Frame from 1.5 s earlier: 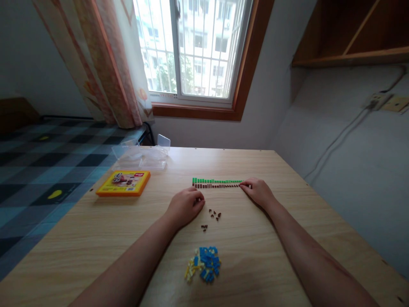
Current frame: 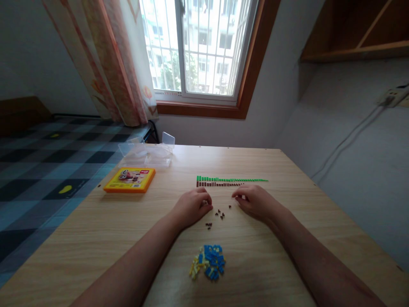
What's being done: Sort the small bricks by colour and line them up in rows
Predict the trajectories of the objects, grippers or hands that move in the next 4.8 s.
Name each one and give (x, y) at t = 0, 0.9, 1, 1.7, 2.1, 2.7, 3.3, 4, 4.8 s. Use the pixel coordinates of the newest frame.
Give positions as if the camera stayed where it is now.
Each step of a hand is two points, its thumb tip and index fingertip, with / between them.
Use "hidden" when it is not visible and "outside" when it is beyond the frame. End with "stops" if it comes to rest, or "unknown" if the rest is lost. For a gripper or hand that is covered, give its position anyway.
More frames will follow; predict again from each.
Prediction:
small brown brick: (230, 206) (228, 206) (228, 205) (232, 196) (248, 184) stops
small brown brick: (212, 207) (211, 207) (212, 207) (211, 207) (211, 206) (209, 205) (216, 205) (250, 182) (250, 184)
left hand: (210, 207)/(210, 207) (209, 207)/(210, 207) (209, 206)/(210, 207) (209, 206)/(210, 207) (209, 205)/(211, 205) (202, 201)/(207, 204) (214, 205)/(215, 209) (210, 197)/(211, 199) (210, 201)/(209, 205)
right hand: (239, 199)/(232, 201) (232, 206)/(230, 207) (231, 205)/(229, 207) (235, 194)/(232, 197) (250, 184)/(248, 185) (248, 182)/(246, 182) (220, 204)/(219, 206) (252, 182)/(249, 182) (252, 184)/(248, 185)

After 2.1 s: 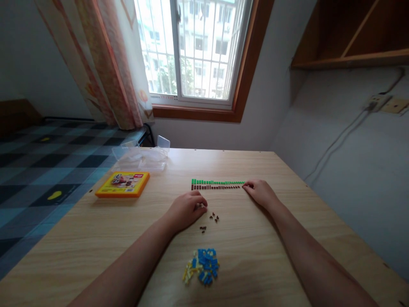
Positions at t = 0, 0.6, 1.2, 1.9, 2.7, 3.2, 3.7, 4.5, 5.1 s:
small brown brick: (206, 210) (204, 208) (211, 209) (245, 185) stops
small brown brick: (213, 214) (213, 214) (213, 214) (213, 214) (213, 214) (213, 214) (213, 213) (217, 207) (248, 187)
small brown brick: (211, 217) (211, 217) (211, 217) (211, 217) (211, 217) (211, 217) (209, 214) (205, 209) (205, 206)
left hand: (204, 209)/(206, 209) (197, 205)/(202, 208) (209, 208)/(210, 213) (204, 200)/(206, 202) (204, 204)/(204, 208) (209, 217)/(213, 219) (203, 209)/(204, 212) (203, 208)/(204, 209) (203, 205)/(204, 208)
right hand: (245, 187)/(243, 188) (243, 185)/(241, 185) (215, 208)/(214, 210) (247, 184)/(244, 185) (246, 186)/(243, 187) (230, 201)/(229, 204) (214, 213)/(213, 215) (220, 208)/(218, 210) (247, 186)/(245, 187)

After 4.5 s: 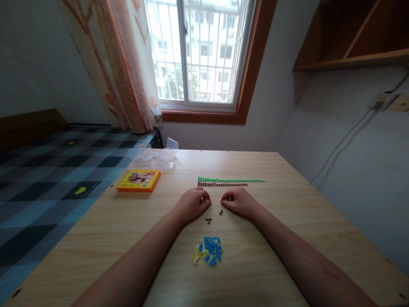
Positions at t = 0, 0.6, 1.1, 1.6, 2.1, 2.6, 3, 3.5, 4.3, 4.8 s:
small brown brick: (221, 201) (250, 183) stops
small brown brick: (210, 203) (210, 200) (211, 200) (212, 200) (212, 200) (216, 201) (224, 200) (225, 200) (252, 183) (253, 184)
left hand: (208, 202)/(209, 203) (208, 199)/(209, 202) (208, 199)/(210, 202) (210, 200)/(212, 201) (203, 200)/(209, 203) (212, 203)/(219, 205) (217, 205)/(228, 206) (213, 202)/(222, 202) (210, 201)/(215, 204) (212, 206)/(219, 208)
right hand: (224, 203)/(222, 204) (250, 183)/(248, 184) (250, 183)/(248, 185) (250, 183)/(248, 185) (251, 182)/(248, 182) (227, 201)/(220, 197) (227, 199)/(223, 199) (227, 199)/(225, 202) (253, 183)/(251, 185) (255, 183)/(252, 182)

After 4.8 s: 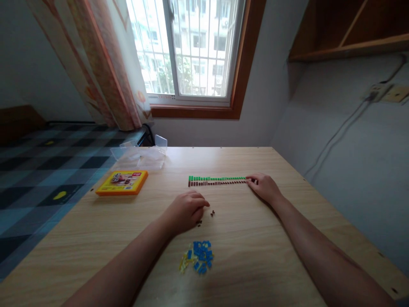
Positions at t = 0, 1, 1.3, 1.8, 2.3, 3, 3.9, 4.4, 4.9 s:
small brown brick: (213, 212) (225, 206) (225, 206) (223, 207) (224, 204) (249, 181) stops
small brown brick: (212, 215) (212, 214) (212, 213) (212, 211) (212, 210) (208, 205) (204, 204) (208, 206) (214, 205)
left hand: (202, 208)/(210, 210) (210, 216)/(213, 219) (210, 214)/(211, 217) (209, 213)/(211, 215) (210, 212)/(212, 214) (204, 205)/(207, 207) (203, 205)/(204, 207) (199, 202)/(205, 205) (201, 203)/(211, 204)
right hand: (248, 181)/(245, 180) (228, 207)/(226, 212) (228, 201)/(220, 197) (225, 207)/(219, 209) (228, 205)/(223, 205) (251, 181)/(248, 182) (250, 181)/(248, 182) (223, 204)/(218, 206) (218, 205)/(214, 205)

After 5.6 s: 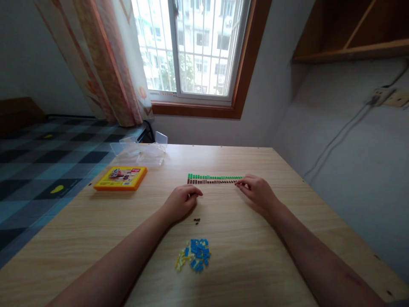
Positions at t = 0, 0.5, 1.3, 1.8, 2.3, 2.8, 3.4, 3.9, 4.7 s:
small brown brick: (236, 183) (250, 181) (250, 181) (249, 181) (249, 181) (249, 181) (249, 181) (249, 181) hidden
small brown brick: (199, 219) (199, 219) (199, 219) (199, 219) (199, 220) (236, 206) (253, 186) stops
left hand: (195, 196)/(202, 197) (193, 195)/(200, 197) (195, 199)/(201, 202) (195, 221)/(196, 221) (192, 213)/(195, 216) (198, 204)/(196, 210) (202, 202)/(200, 208) stops
right hand: (239, 185)/(236, 186) (251, 180)/(249, 182) (251, 181)/(249, 182) (215, 219)/(210, 220) (205, 226)/(199, 225) (243, 214)/(236, 208) (263, 190)/(255, 184) (258, 188)/(253, 188) (254, 180)/(252, 181)

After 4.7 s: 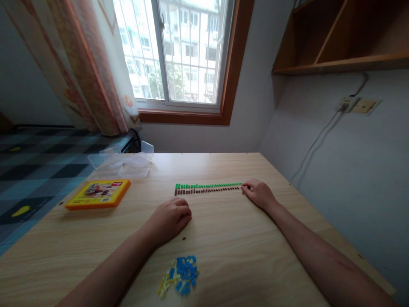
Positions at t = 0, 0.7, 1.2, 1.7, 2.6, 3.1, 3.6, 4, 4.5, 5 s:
small brown brick: hidden hidden hidden hidden (194, 214) (191, 216) (204, 215) (209, 215) (221, 217) (222, 216)
left hand: (190, 216)/(188, 221) (191, 215)/(189, 221) (192, 215)/(190, 221) (191, 215)/(189, 221) (191, 215)/(192, 220) (189, 217)/(189, 222) (200, 222)/(209, 221) (198, 225)/(210, 224) (191, 215)/(197, 215) (188, 214)/(195, 214)
right hand: (244, 187)/(242, 189) (243, 189)/(240, 189) (243, 189)/(240, 189) (245, 193)/(244, 195) (245, 188)/(241, 189) (245, 189)/(239, 188) (217, 220)/(209, 220) (218, 217)/(209, 218) (224, 216)/(227, 220) (228, 218)/(224, 222)

